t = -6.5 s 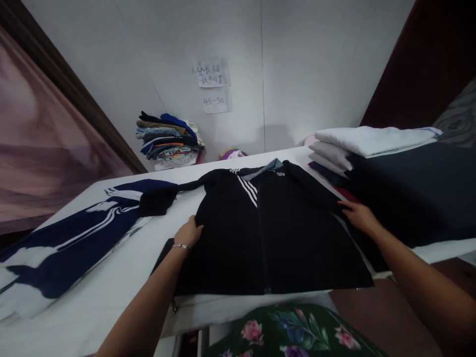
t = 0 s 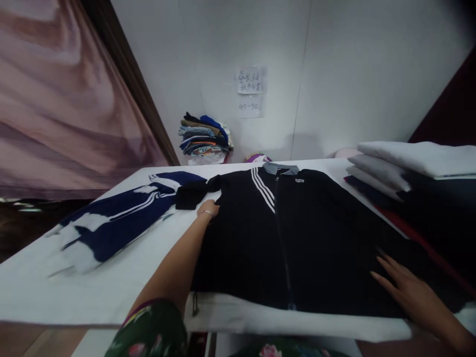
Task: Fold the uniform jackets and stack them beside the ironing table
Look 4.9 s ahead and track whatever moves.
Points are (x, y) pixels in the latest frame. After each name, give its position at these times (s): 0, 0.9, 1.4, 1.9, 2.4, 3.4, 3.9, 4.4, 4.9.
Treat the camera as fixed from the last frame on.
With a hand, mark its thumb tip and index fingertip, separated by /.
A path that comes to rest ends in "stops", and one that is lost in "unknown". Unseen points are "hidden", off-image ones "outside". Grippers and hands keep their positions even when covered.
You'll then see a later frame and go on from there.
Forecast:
black zip jacket with white stripes and grey collar: (281, 236) (279, 233) (279, 231) (282, 231) (284, 234) (280, 234) (284, 233) (296, 234) hidden
left hand: (221, 208)/(218, 208) (288, 227)/(288, 214) (289, 227)/(287, 213) (342, 283)/(339, 255) (338, 301)/(336, 272) (300, 281)/(296, 256) (300, 278)/(297, 256) (346, 240)/(345, 232) unknown

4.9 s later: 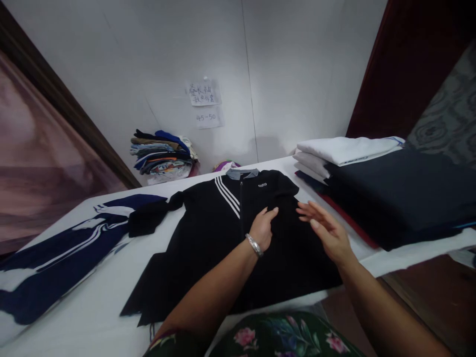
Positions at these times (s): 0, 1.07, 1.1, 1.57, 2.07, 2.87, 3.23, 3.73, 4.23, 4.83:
black zip jacket with white stripes and grey collar: hidden (239, 238) (238, 238) (233, 237) (231, 241) (223, 238) (229, 242) (234, 232) (238, 236) (238, 234)
right hand: (311, 222)/(305, 203) (273, 259)/(262, 238) (271, 260)/(259, 240) (250, 264)/(237, 249) (240, 257)/(232, 249) (260, 195)/(257, 198) (264, 186)/(262, 186) (257, 172)/(257, 167) (256, 174)/(256, 169) (253, 177)/(252, 171)

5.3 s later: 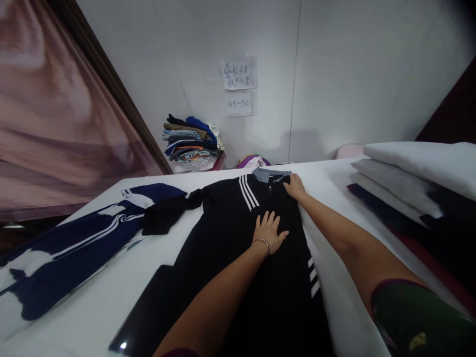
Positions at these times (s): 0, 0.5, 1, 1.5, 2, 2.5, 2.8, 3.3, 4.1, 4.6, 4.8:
black zip jacket with white stripes and grey collar: (253, 253) (250, 256) (247, 271) (242, 284) (246, 269) (248, 259) (247, 259) (250, 258) (250, 259) (248, 260) (249, 263)
left hand: (289, 232)/(280, 217) (287, 231)/(280, 217) (316, 319)/(300, 297) (312, 325)/(306, 298) (295, 293)/(286, 262) stops
right hand: (283, 184)/(287, 175) (292, 189)/(291, 184) (326, 316)/(316, 287) outside (288, 225)/(290, 210) (272, 194)/(281, 187) (275, 194)/(281, 188) (286, 184)/(285, 179) (285, 192)/(281, 192) (281, 196)/(283, 187) (281, 200)/(285, 193)

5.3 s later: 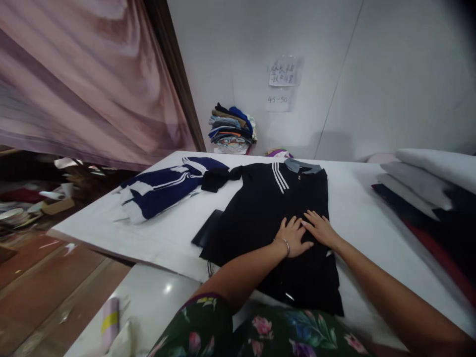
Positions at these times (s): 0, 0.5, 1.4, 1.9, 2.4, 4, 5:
left hand: (314, 244)/(308, 226) (307, 234)/(302, 221) (285, 266)/(284, 253) (314, 290)/(309, 273) (295, 204)/(294, 202) (313, 189)/(313, 181) (332, 270)/(324, 244)
right hand: (302, 222)/(302, 214) (316, 289)/(311, 264) (314, 310)/(304, 276) (333, 221)/(331, 212) (324, 198)/(331, 193) (322, 176)/(324, 171) (308, 207)/(310, 198)

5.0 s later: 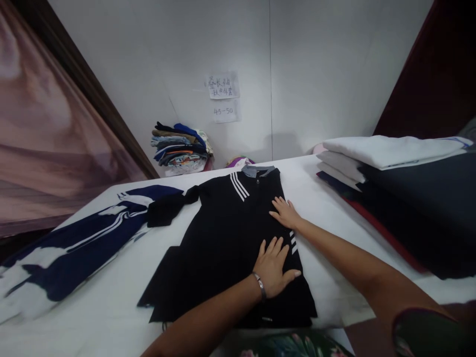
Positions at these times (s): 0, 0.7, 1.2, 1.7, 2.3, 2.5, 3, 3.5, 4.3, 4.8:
left hand: (300, 273)/(290, 246) (282, 274)/(271, 251) (274, 277)/(264, 255) (274, 278)/(265, 254) (276, 278)/(265, 255) (275, 279)/(265, 255) (273, 277)/(265, 255) (274, 277)/(265, 254) (245, 205)/(246, 204) (246, 197)/(245, 200)
right hand: (270, 213)/(271, 202) (273, 232)/(273, 219) (257, 199)/(263, 190) (248, 199)/(253, 193) (259, 188)/(266, 182) (260, 188)/(266, 182) (257, 203)/(260, 195) (263, 244)/(262, 228) (271, 278)/(264, 257) (272, 277)/(262, 256)

